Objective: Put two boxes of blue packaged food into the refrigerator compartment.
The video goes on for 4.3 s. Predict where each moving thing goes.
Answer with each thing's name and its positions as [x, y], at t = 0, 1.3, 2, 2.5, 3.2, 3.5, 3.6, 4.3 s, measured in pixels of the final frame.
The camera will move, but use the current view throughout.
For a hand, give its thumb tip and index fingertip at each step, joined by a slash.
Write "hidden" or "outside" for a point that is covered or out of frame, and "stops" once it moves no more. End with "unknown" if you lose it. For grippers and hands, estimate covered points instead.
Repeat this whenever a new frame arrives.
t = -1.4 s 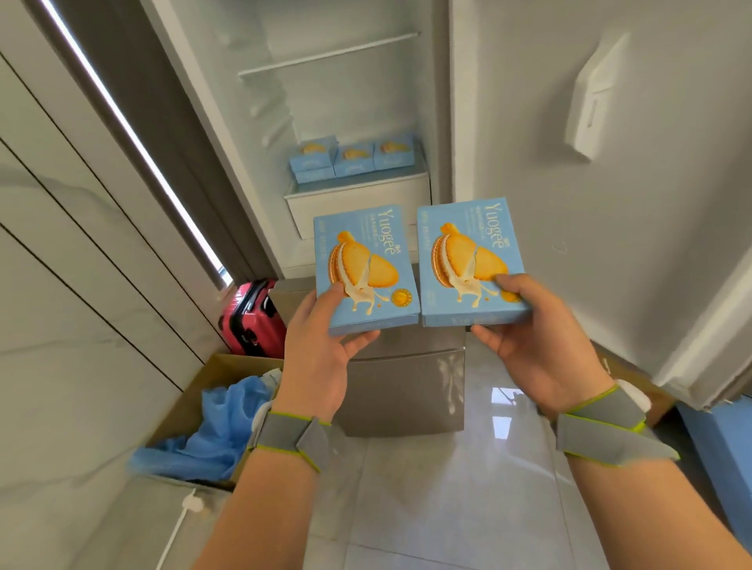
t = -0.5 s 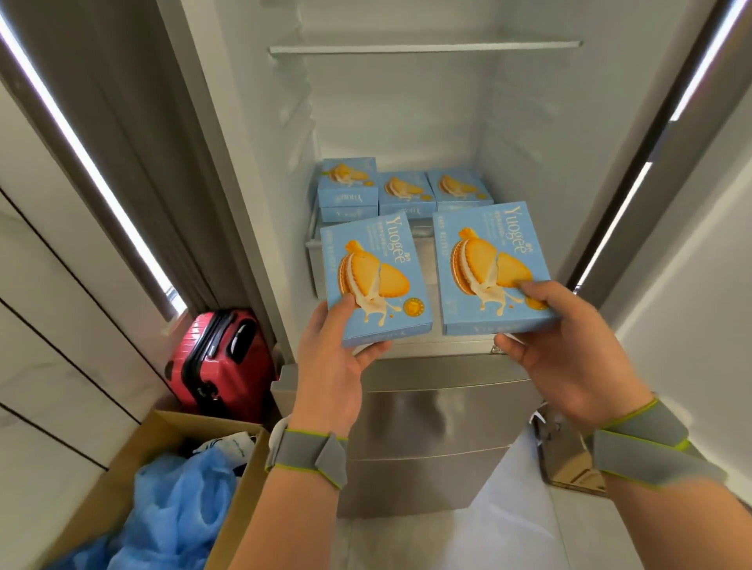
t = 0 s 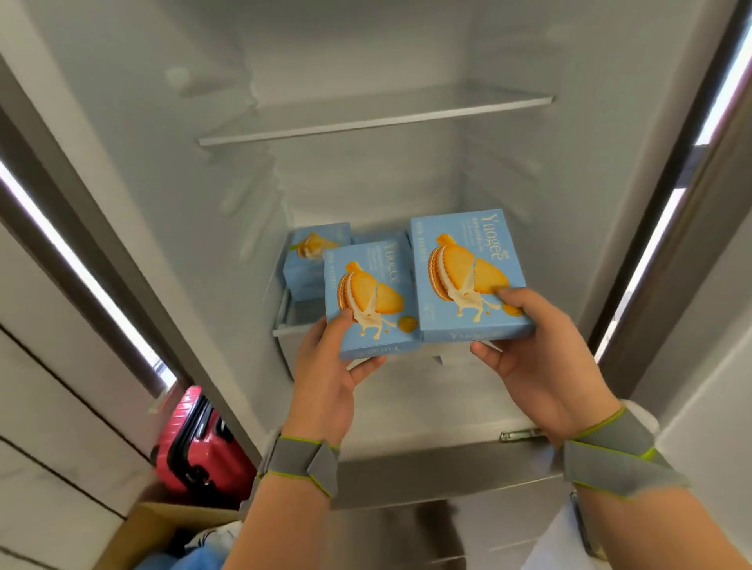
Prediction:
blue Yuogee biscuit box: [371, 297] [382, 241] stops
blue Yuogee biscuit box: [470, 275] [450, 225] [452, 228] [443, 232] stops
left hand: [352, 313]/[357, 308] [394, 268]/[388, 249] [372, 262]/[356, 243] [320, 256]/[304, 243] [316, 252]/[303, 244] [320, 251]/[302, 245] [321, 252]/[294, 248] [341, 307]/[310, 293]
right hand: [498, 294]/[485, 280] [466, 228]/[460, 226] [474, 217]/[474, 215] [476, 225]/[474, 227] [476, 229]/[468, 234] [468, 239]/[472, 238] [467, 248]/[475, 241] [455, 289]/[468, 270]

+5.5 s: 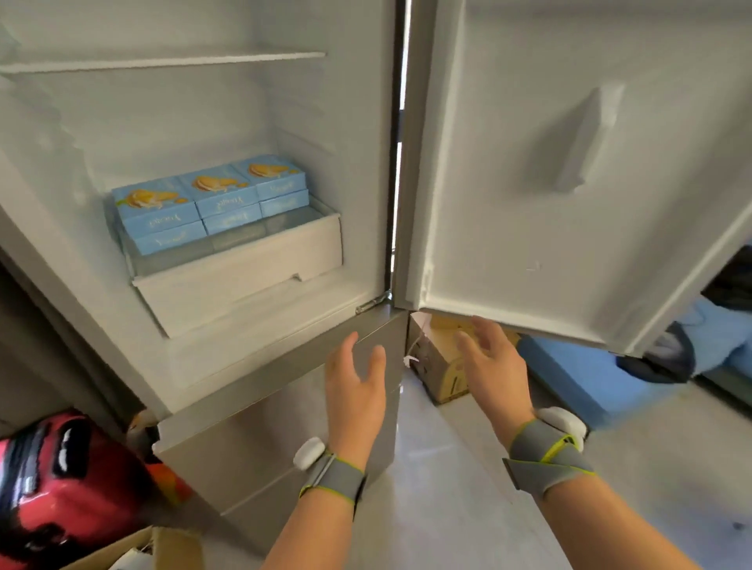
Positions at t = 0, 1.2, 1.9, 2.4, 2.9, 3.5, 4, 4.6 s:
left hand: [376, 348]/[357, 332] outside outside outside outside outside outside outside
right hand: [463, 332]/[471, 316] outside outside outside outside outside outside outside

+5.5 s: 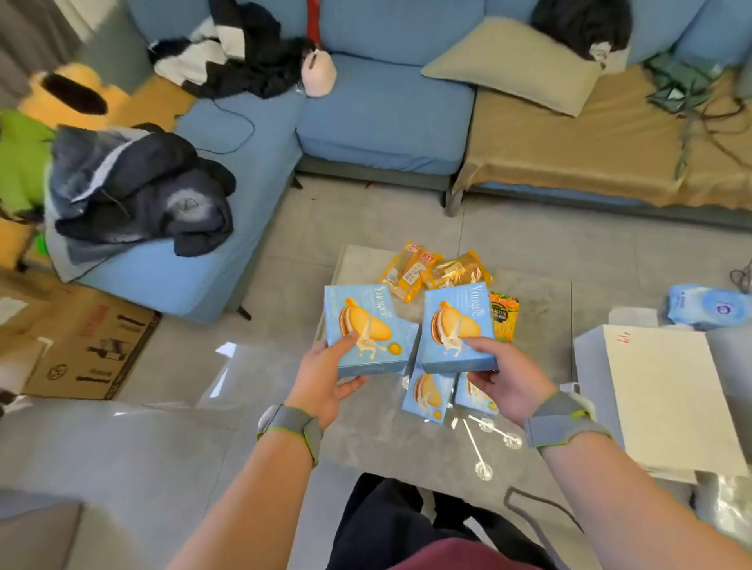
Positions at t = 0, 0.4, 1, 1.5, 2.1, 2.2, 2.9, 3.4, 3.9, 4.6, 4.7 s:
blue Yuogee biscuit box: [364, 329] [346, 326] [29, 536] hidden hidden hidden hidden hidden hidden hidden hidden
blue Yuogee biscuit box: [457, 327] [457, 289] [238, 366] outside hidden hidden hidden hidden hidden hidden hidden
left hand: [359, 337]/[354, 338] [337, 340]/[335, 337] outside/[46, 530] unknown
right hand: [463, 342]/[470, 345] [476, 313]/[480, 310] [275, 414]/[288, 382] outside unknown

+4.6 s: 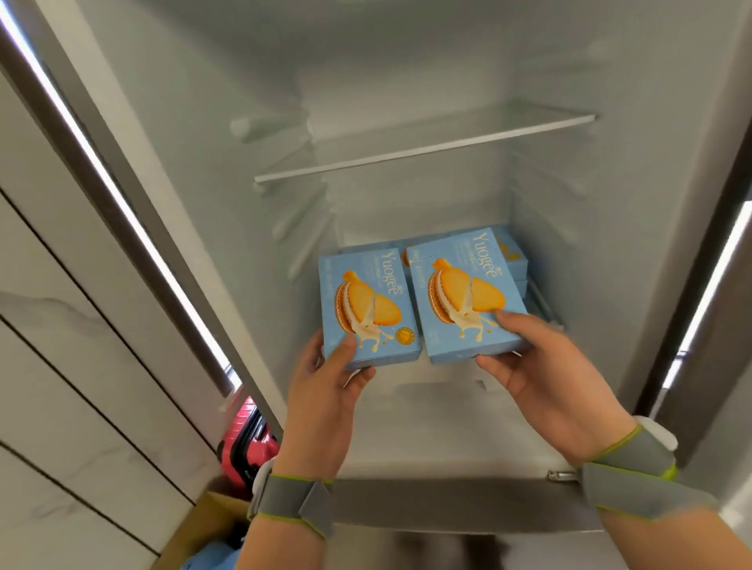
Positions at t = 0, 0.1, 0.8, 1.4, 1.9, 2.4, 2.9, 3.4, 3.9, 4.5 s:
blue Yuogee biscuit box: [369, 306] [369, 298] [360, 269] [361, 253] stops
blue Yuogee biscuit box: [466, 294] [464, 286] [448, 265] [435, 241] [422, 243] stops
left hand: [351, 339]/[348, 321] [354, 327]/[344, 309] [371, 291]/[335, 267] [361, 261]/[344, 250] [363, 260]/[343, 249] [367, 267]/[333, 252] [386, 303]/[338, 282] [389, 345]/[347, 321] [356, 404]/[329, 372] outside/[395, 525]
right hand: [497, 315]/[483, 311] [494, 306]/[486, 303] [464, 265]/[478, 248] [445, 238]/[461, 227] [441, 260]/[438, 240] [446, 269]/[438, 243] [455, 301]/[460, 266] [454, 341]/[463, 304] [428, 416]/[443, 369] outside

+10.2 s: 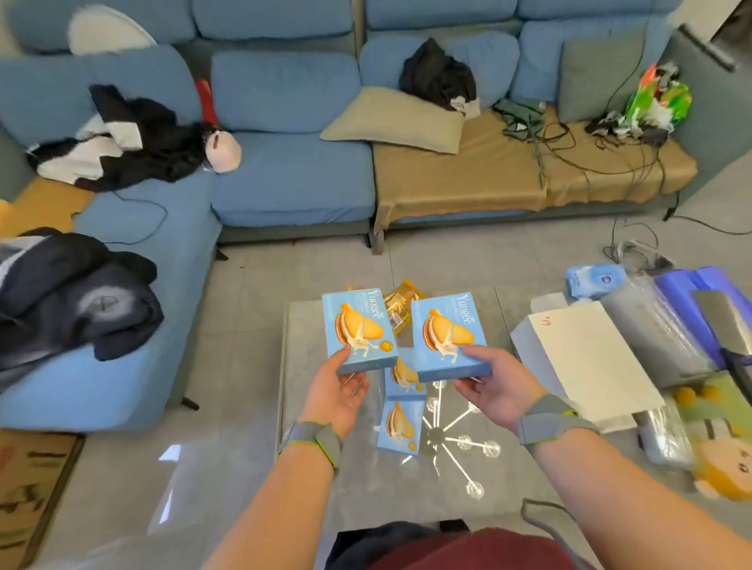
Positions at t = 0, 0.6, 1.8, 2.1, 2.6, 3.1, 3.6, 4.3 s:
blue Yuogee biscuit box: [360, 330] [380, 295] hidden hidden hidden hidden hidden hidden
blue Yuogee biscuit box: [450, 336] [535, 269] hidden hidden hidden hidden hidden hidden
left hand: [356, 349]/[357, 355] [390, 351]/[381, 339] unknown
right hand: [458, 351]/[458, 349] [561, 294]/[545, 289] unknown

